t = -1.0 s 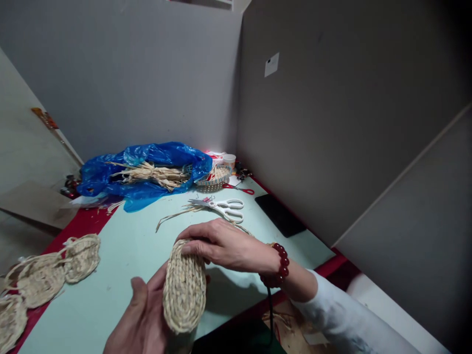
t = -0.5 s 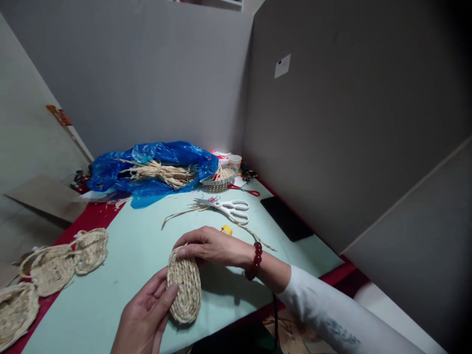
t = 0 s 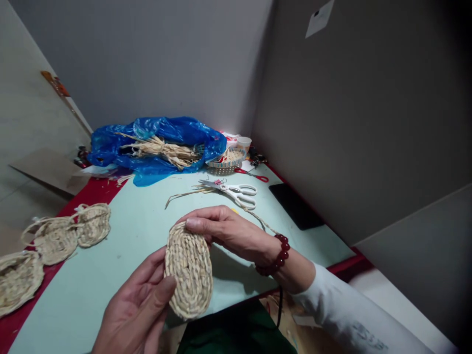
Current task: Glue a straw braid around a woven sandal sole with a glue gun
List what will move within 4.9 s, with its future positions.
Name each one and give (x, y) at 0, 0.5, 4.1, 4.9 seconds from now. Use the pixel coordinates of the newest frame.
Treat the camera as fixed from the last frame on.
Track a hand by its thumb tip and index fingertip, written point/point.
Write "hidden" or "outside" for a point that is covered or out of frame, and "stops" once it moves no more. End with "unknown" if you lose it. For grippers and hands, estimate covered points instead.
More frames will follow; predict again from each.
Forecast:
oval woven straw sole: (189, 270) (188, 262) (182, 227) (182, 227)
white-handled scissors: (232, 192) (232, 192) (239, 166) (234, 180)
straw braid: (225, 196) (225, 196) hidden (204, 187)
left hand: (177, 265)/(173, 243) (187, 256)/(173, 238) unknown
right hand: (184, 224)/(175, 238) (184, 218)/(183, 239) (246, 170)/(243, 171) (241, 188)/(242, 182)

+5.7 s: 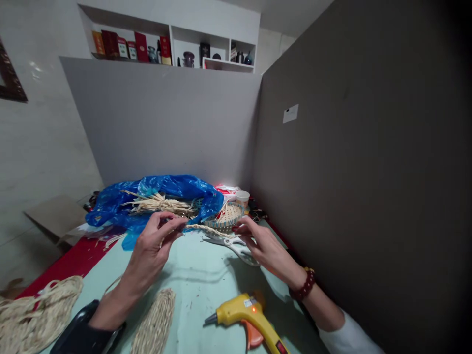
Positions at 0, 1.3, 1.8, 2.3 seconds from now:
straw braid: (196, 227) (219, 252) (226, 249) (224, 239)
pink binder clip: (179, 227) (196, 250) (153, 219) (169, 235)
left hand: (179, 229)/(188, 223) (201, 246)/(204, 232) (158, 216)/(157, 211) (176, 241)/(176, 230)
right hand: (246, 237)/(235, 231) (207, 257)/(209, 270) (215, 251)/(217, 264) (222, 239)/(214, 244)

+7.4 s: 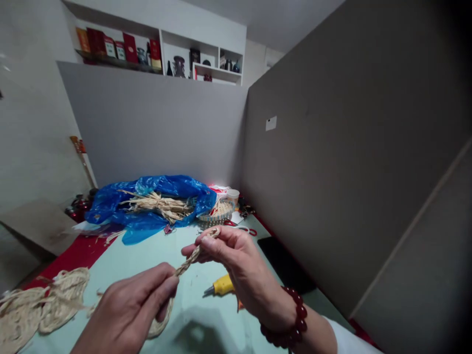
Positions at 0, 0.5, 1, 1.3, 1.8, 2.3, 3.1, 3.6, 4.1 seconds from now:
straw braid: (188, 261) (201, 231) (200, 234) (195, 232) (188, 238) (157, 264) (157, 273) (158, 256) (152, 252)
left hand: (186, 268)/(174, 303) (195, 235)/(195, 249) (184, 235)/(194, 228) (197, 230)/(199, 237) (190, 230)/(193, 231) (161, 257)/(158, 259) (162, 263)/(159, 262) (166, 256)/(167, 250) (161, 254)/(161, 245)
right hand: (200, 236)/(196, 247) (214, 215)/(210, 224) (203, 237)/(204, 253) (198, 236)/(192, 255) (196, 254)/(201, 275) (182, 270)/(180, 279) (184, 283)/(177, 283) (172, 283)/(178, 287) (158, 275)/(170, 281)

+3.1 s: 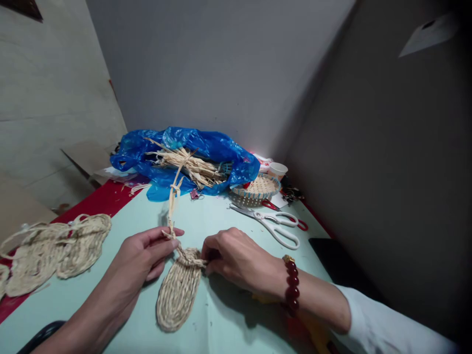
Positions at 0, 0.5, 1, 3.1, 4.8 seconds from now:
straw braid: (179, 248) (182, 233) (174, 228) (237, 219) (223, 226)
left hand: (186, 238)/(182, 233) (193, 239)/(194, 225) (187, 241)/(187, 219) unknown
right hand: (210, 269)/(201, 266) (198, 278)/(206, 285) (180, 267)/(197, 281) (246, 204)/(249, 211) (181, 256)/(193, 262)

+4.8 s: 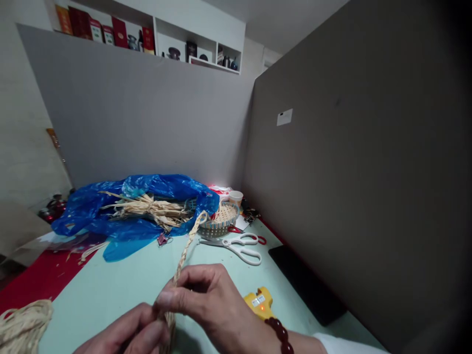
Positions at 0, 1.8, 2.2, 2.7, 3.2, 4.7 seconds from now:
white-handled scissors: (232, 245) (232, 245) (232, 245) (232, 245) (227, 242) (201, 282)
straw braid: (181, 264) (202, 279) (205, 282) hidden hidden (167, 278)
right hand: (149, 296)/(161, 303) (210, 256)/(210, 272) (205, 263)/(212, 285) (231, 240)/(229, 243) (240, 256)/(238, 247) (213, 310)/(208, 299)

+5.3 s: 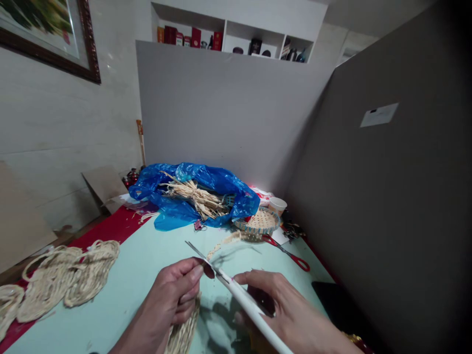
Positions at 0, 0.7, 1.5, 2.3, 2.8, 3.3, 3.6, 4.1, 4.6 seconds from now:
white-handled scissors: (235, 289) (250, 263) (247, 271) stops
straw braid: (201, 267) (161, 308) (148, 292) (166, 263) (139, 285) (152, 249) (174, 273) (189, 279) (192, 286)
frayed straw braid offcut: (227, 241) (231, 236) (231, 236) (217, 210) hidden hidden hidden hidden hidden
left hand: (215, 268)/(207, 280) (192, 241)/(196, 248) (164, 229)/(165, 228) (179, 238)/(185, 244) (149, 222)/(157, 218) (138, 206)/(145, 199) (154, 216)/(170, 213) (192, 230)/(189, 236) (192, 236)/(196, 245)
right hand: (238, 314)/(228, 290) (261, 278)/(251, 262) (242, 255)/(241, 244) (216, 219)/(220, 211) outside (145, 331)/(136, 352) (175, 294)/(180, 311) (205, 334)/outside (210, 345)/outside

